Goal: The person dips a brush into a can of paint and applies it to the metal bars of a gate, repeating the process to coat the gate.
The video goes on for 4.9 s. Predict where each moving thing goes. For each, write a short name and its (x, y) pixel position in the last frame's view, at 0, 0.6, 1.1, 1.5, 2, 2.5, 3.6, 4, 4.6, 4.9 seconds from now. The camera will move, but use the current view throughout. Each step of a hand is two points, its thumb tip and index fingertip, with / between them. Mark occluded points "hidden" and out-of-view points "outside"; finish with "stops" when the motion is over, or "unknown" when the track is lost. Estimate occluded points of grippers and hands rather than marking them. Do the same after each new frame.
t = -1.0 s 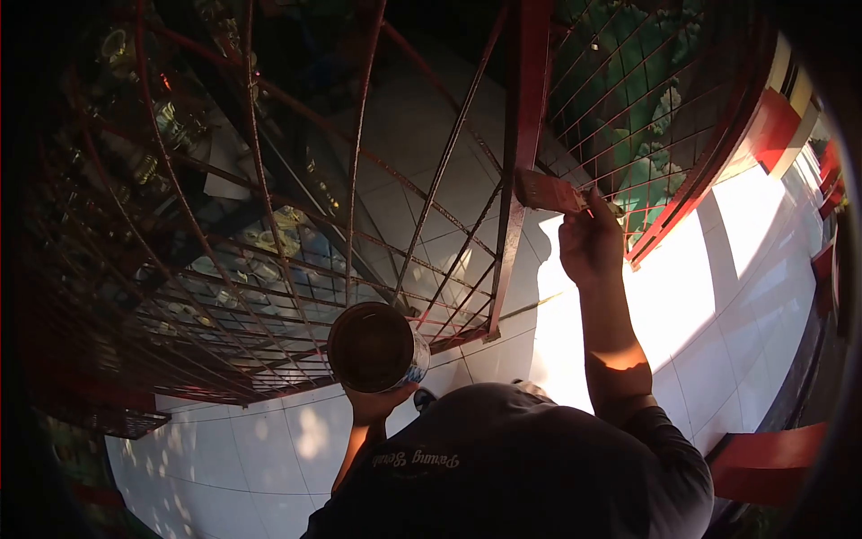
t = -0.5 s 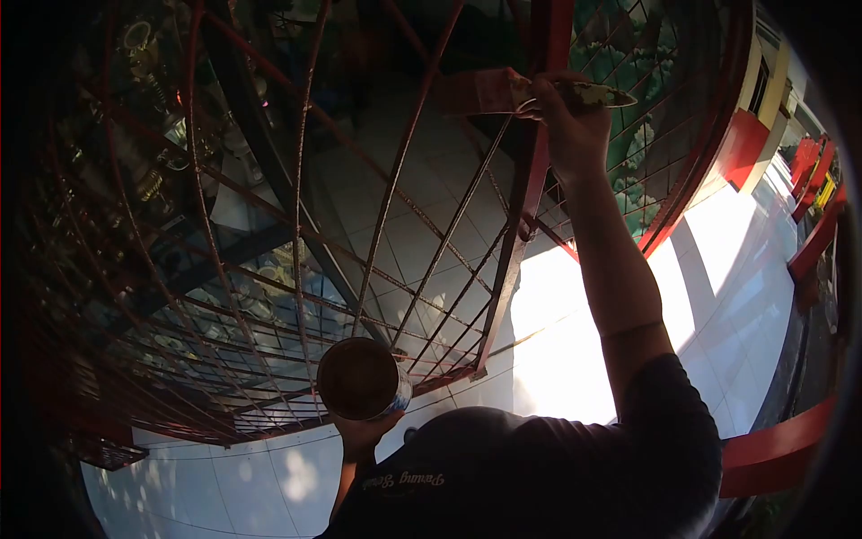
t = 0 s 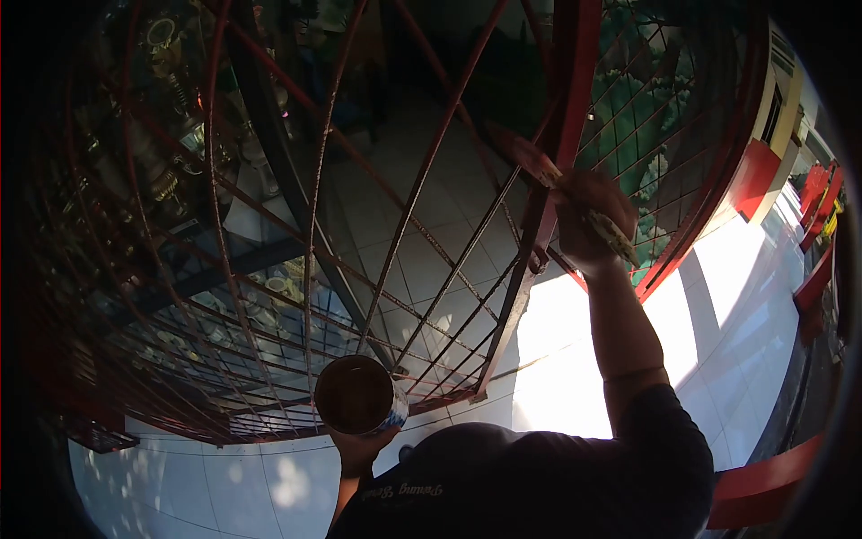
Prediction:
blue and white paint can: (360, 396) (364, 402) (363, 408) (353, 412) (348, 409) (347, 411) hidden hidden hidden hidden
paintbrush with yellowish handle: (559, 186) (537, 238) (555, 203) (544, 217) (541, 225) (563, 223) (599, 187) (616, 181) (581, 209) (585, 183)
right hand: (551, 184)/(557, 178) (538, 239)/(536, 232) (542, 215)/(540, 198) (538, 227)/(540, 214) (527, 241)/(536, 230) (539, 229)/(551, 222) (587, 188)/(594, 181) (596, 180)/(607, 174) (574, 204)/(581, 192) (577, 183)/(585, 173)

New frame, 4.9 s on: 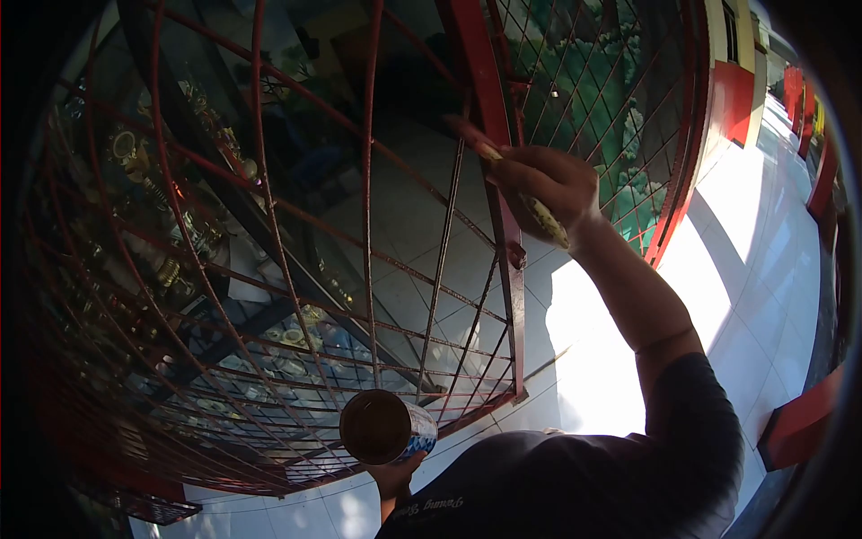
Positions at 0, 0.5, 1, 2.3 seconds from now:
paintbrush with yellowish handle: (504, 175) (519, 132) (503, 200) (611, 354)
right hand: (499, 177)/(498, 166) (502, 145)/(501, 127) (504, 216)/(497, 202) (616, 358)/(613, 355)

